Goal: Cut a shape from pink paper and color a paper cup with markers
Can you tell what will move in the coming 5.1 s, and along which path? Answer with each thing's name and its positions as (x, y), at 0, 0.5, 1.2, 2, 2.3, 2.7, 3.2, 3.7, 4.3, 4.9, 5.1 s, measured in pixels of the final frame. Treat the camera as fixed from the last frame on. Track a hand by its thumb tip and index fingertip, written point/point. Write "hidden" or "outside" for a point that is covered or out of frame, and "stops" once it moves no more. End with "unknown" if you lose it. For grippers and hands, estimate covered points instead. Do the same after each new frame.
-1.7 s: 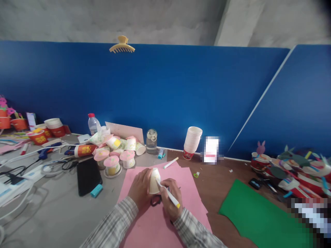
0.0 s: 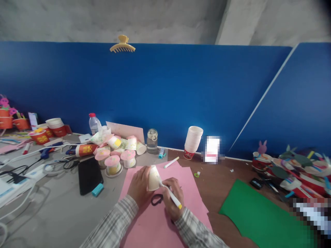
white marker with yellow end: (172, 195) (172, 192) (172, 192) (167, 197) (167, 196) (167, 195) (169, 193) (168, 196) stops
right hand: (164, 187)/(162, 186) (166, 186)/(163, 183) (167, 186)/(163, 183) (160, 189)/(158, 187) (159, 189)/(158, 187) (160, 188)/(158, 187) (164, 187)/(160, 185) (161, 190)/(158, 189) (158, 190)/(156, 188) stops

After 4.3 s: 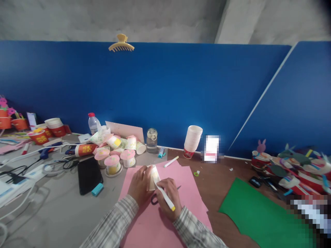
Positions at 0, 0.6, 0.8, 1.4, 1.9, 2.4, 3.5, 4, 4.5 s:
white paper cup with yellow coloring: (153, 178) (153, 178) (153, 177) (149, 173) (151, 175) (152, 177) (147, 172) (148, 173) (152, 177)
left hand: (153, 185)/(152, 167) (153, 187)/(154, 168) (154, 185)/(151, 166) (151, 180)/(145, 162) (151, 181)/(148, 163) (154, 183)/(151, 166) (149, 179)/(143, 161) (153, 180)/(143, 160) (154, 184)/(149, 165)

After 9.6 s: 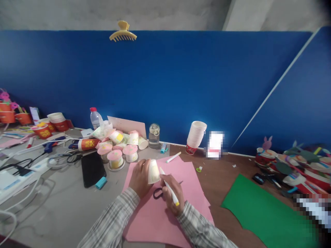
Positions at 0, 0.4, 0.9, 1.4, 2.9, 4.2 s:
left hand: (155, 176)/(150, 159) (155, 178)/(152, 161) (156, 178)/(152, 161) (154, 173)/(145, 155) (156, 178)/(152, 160) (152, 174)/(145, 156)

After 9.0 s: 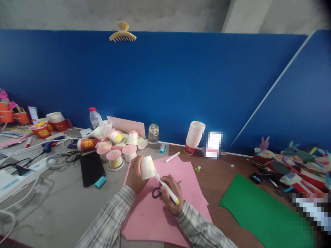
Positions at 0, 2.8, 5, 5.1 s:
white paper cup with yellow coloring: (148, 167) (158, 174) (152, 182) (152, 182)
white marker with yellow end: (168, 189) (172, 178) (172, 175) (172, 175)
left hand: (152, 171)/(143, 155) (147, 169)/(156, 161) (148, 165)/(154, 168) (147, 165)/(154, 168)
right hand: (162, 187)/(160, 180) (167, 181)/(165, 172) (171, 169)/(166, 173) (170, 170)/(166, 173)

